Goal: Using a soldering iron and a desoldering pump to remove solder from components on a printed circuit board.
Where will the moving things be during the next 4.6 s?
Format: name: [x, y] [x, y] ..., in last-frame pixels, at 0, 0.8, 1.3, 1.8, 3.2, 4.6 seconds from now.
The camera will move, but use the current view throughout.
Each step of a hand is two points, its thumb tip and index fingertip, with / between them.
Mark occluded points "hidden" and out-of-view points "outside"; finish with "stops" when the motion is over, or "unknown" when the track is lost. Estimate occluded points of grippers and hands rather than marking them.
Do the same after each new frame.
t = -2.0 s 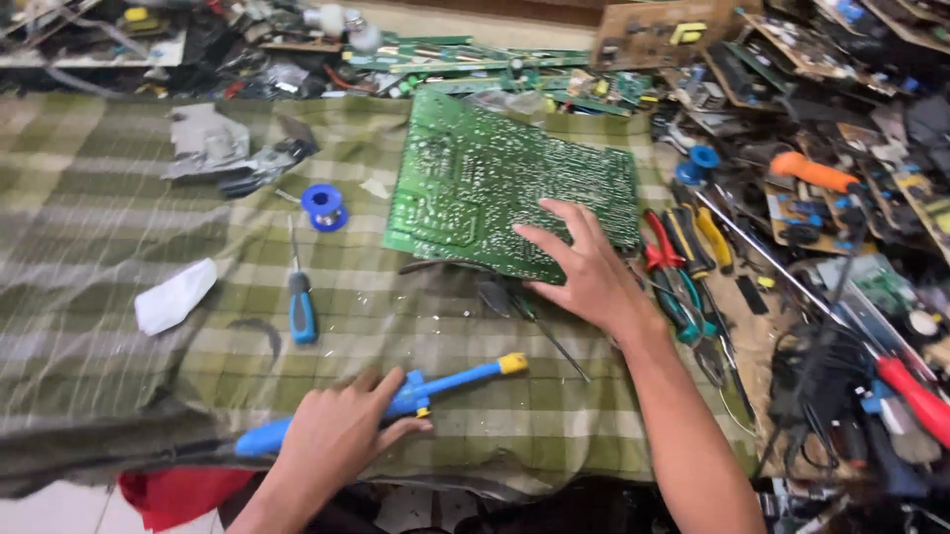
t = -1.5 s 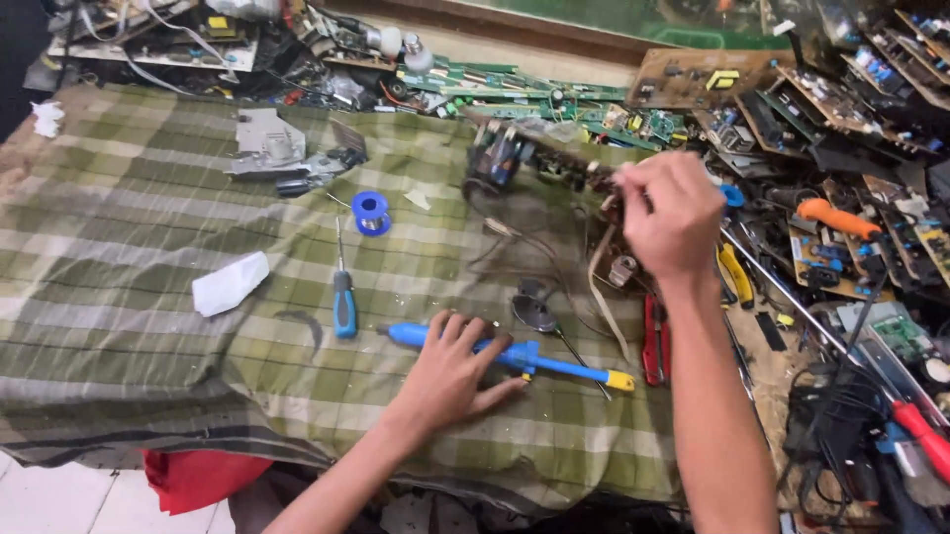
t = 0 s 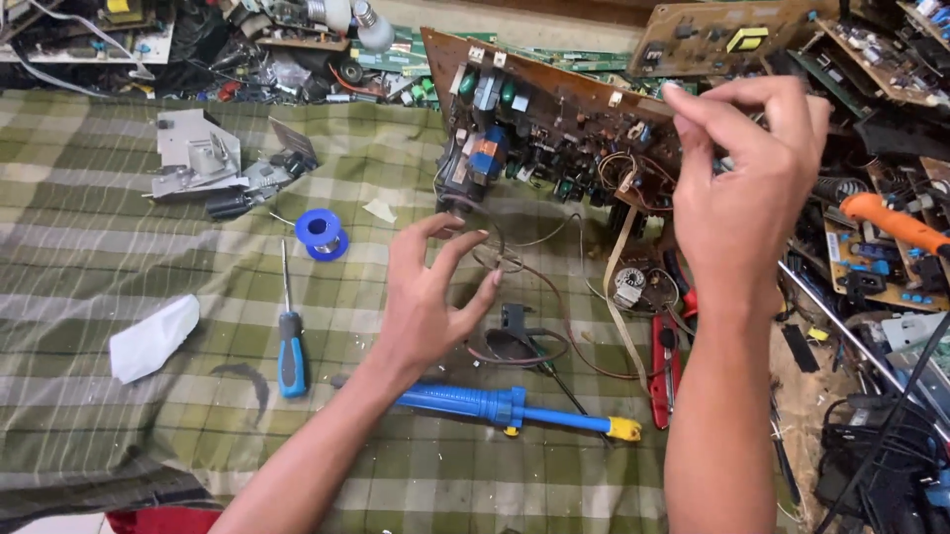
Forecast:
green printed circuit board: [572, 126] [579, 149] [567, 214] [556, 255] [561, 272] [560, 276]
left hand: [497, 274]/[481, 234] [517, 271]/[508, 262] [518, 262]/[516, 246] [497, 263]/[505, 258] [475, 272]/[484, 268] [469, 423]/[474, 376]
right hand: [678, 100]/[674, 81] [686, 154]/[674, 119] [671, 287]/[649, 273] [631, 382]/[613, 368] [667, 360]/[657, 329] [605, 393]/[604, 383]

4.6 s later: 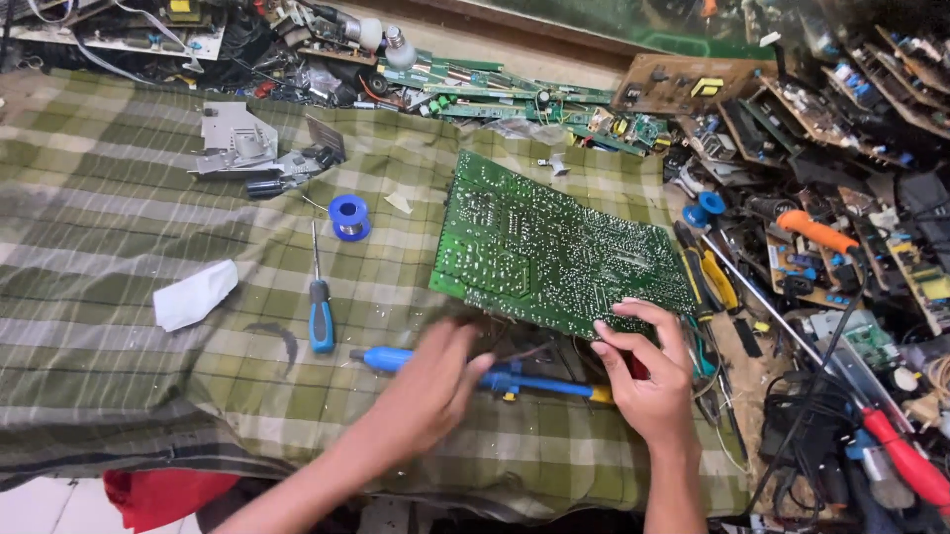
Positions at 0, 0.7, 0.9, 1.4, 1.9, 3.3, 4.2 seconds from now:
green printed circuit board: [561, 255] [555, 274] [552, 283] stops
blue desoldering pump: [490, 378] [390, 470] [413, 448] outside outside [429, 160] [420, 163]
orange-handled soldering iron: [796, 221] [796, 221] [796, 221] [796, 221] [796, 221] [834, 226] [642, 289]
left hand: [490, 364]/[490, 333] [335, 504]/[322, 479] [377, 516]/[366, 440] outside/[444, 509] outside [418, 157]/[457, 165] [402, 161]/[450, 171]
right hand: [599, 339]/[598, 331] [577, 388]/[579, 377] [574, 412]/[574, 387] outside outside [848, 253]/[833, 236] [664, 294]/[674, 298]

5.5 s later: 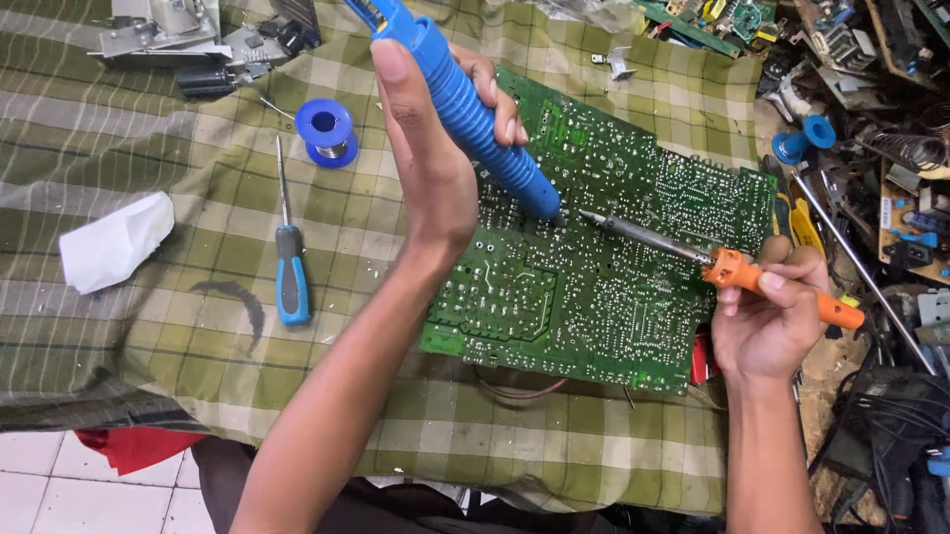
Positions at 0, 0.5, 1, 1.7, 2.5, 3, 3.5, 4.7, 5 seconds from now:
blue desoldering pump: [430, 62] [433, 66] [432, 67] [440, 75] [443, 71] [461, 76] [469, 77] [392, 71] outside
orange-handled soldering iron: [730, 268] [730, 267] [732, 269] [735, 277] [740, 280] [741, 281] [741, 280] [785, 296] outside
left hand: [384, 65]/[475, 79] [387, 70]/[481, 94] [387, 74]/[482, 94] [397, 81]/[488, 99] [394, 82]/[481, 77] [425, 81]/[490, 77] [436, 87]/[498, 80] [436, 66]/[443, 55] [474, 63]/outside
right hand: [767, 280]/[784, 283] [762, 273]/[785, 278] [764, 278]/[784, 285] [761, 284]/[783, 296] [756, 286]/[782, 304] [756, 283]/[782, 302] [757, 285]/[780, 299] [789, 285]/[809, 294] outside

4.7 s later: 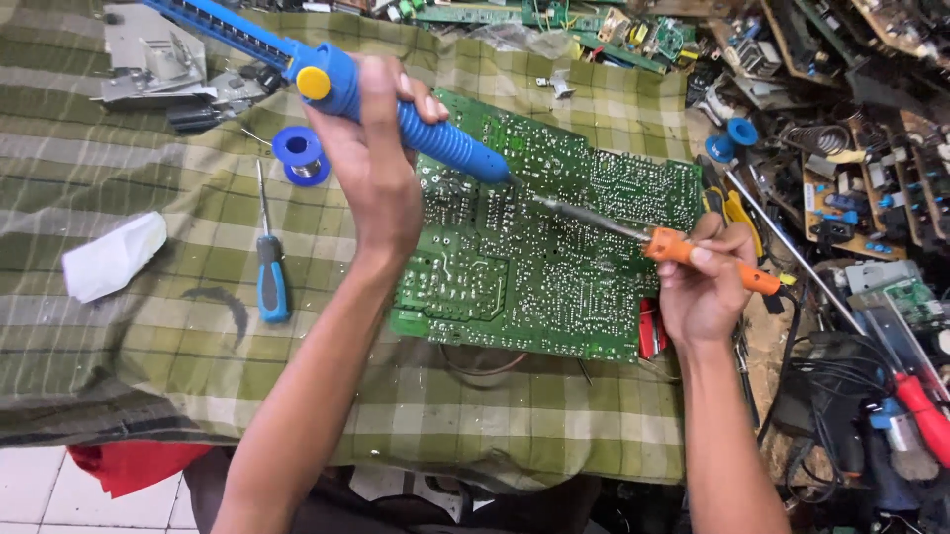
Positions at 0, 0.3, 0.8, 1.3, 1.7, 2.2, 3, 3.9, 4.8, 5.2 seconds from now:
blue desoldering pump: [330, 82] [253, 24] [419, 461] outside outside [516, 104] [343, 50] [359, 60] [355, 67] [354, 66]
orange-handled soldering iron: [668, 245] [815, 212] [798, 320] [682, 479] [609, 478] [735, 323] [588, 308] [584, 308] [600, 299] [607, 298]
left hand: [359, 75]/[371, 71] [353, 58]/[295, 23] [378, 445]/[385, 443] [424, 522]/outside outside [509, 178]/[525, 194] [321, 64]/[407, 99] [344, 76]/[418, 108] [343, 85]/[415, 111] [333, 80]/[411, 111]
right hand: [698, 250]/[716, 257] [859, 236]/[841, 236] [851, 406]/[804, 383] outside outside [749, 379]/[730, 355] [603, 331]/[615, 332] [599, 331]/[605, 339] [617, 320]/[625, 326] [629, 317]/[635, 316]

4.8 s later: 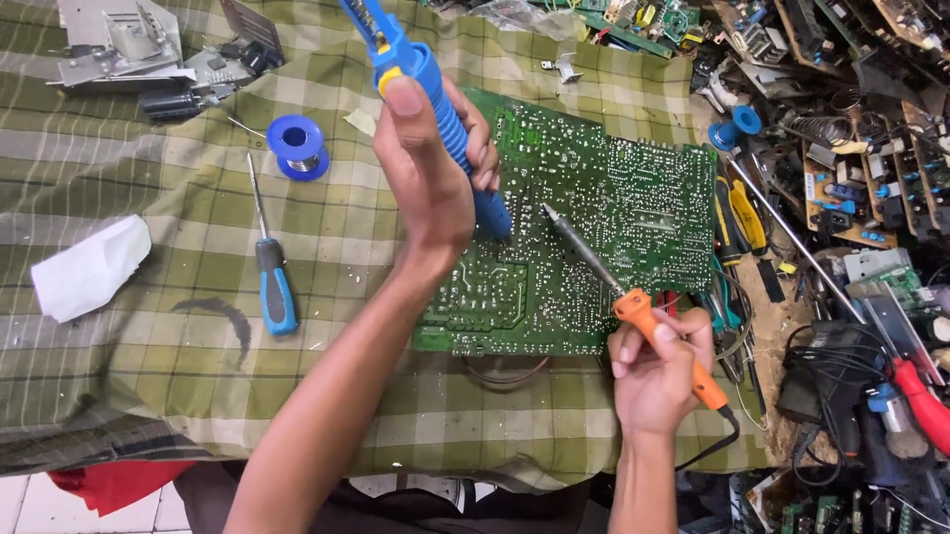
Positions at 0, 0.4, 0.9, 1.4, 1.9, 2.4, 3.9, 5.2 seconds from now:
left hand: [406, 100]/[465, 120] [394, 94]/[459, 121] [387, 98]/[455, 121] [380, 94]/[450, 115] [383, 100]/[451, 123] [391, 102]/[455, 120] [380, 98]/[453, 116] [387, 101]/[455, 114]

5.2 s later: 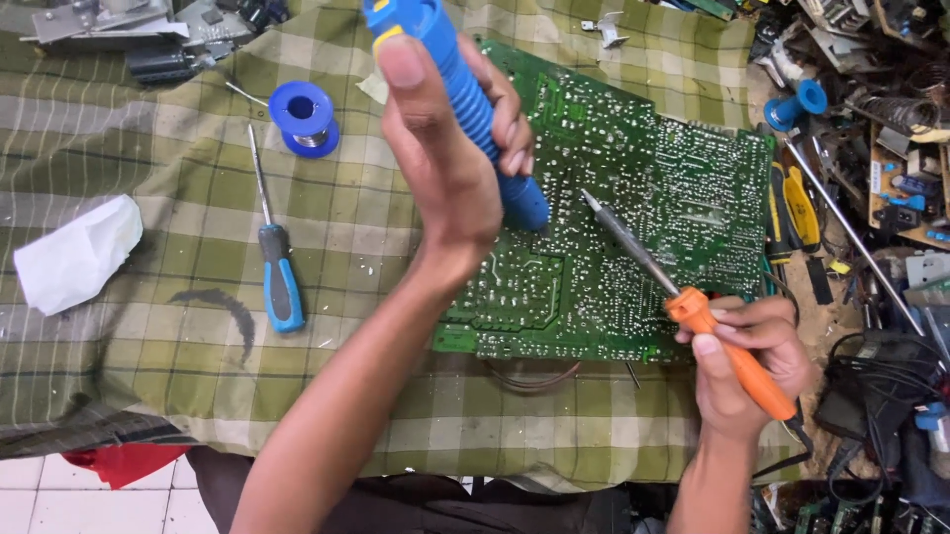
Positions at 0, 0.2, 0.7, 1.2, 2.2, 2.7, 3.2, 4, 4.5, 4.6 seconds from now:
blue desoldering pump: [427, 37] [453, 35] outside outside hidden [503, 510] outside [739, 308] [390, 46] [396, 30]
orange-handled soldering iron: [690, 310] [694, 314] [694, 317] [693, 313] [777, 323] outside outside [857, 398] [681, 334] [688, 325]
left hand: [410, 81]/[492, 93] [417, 60]/[506, 93] outside outside unknown
right hand: [705, 339]/[722, 345] [709, 345]/[723, 348] [712, 343]/[719, 345] [710, 342]/[718, 347] [789, 354]/[811, 355] outside outside [868, 450]/[842, 409] [706, 355]/[720, 362] [708, 350]/[721, 359]

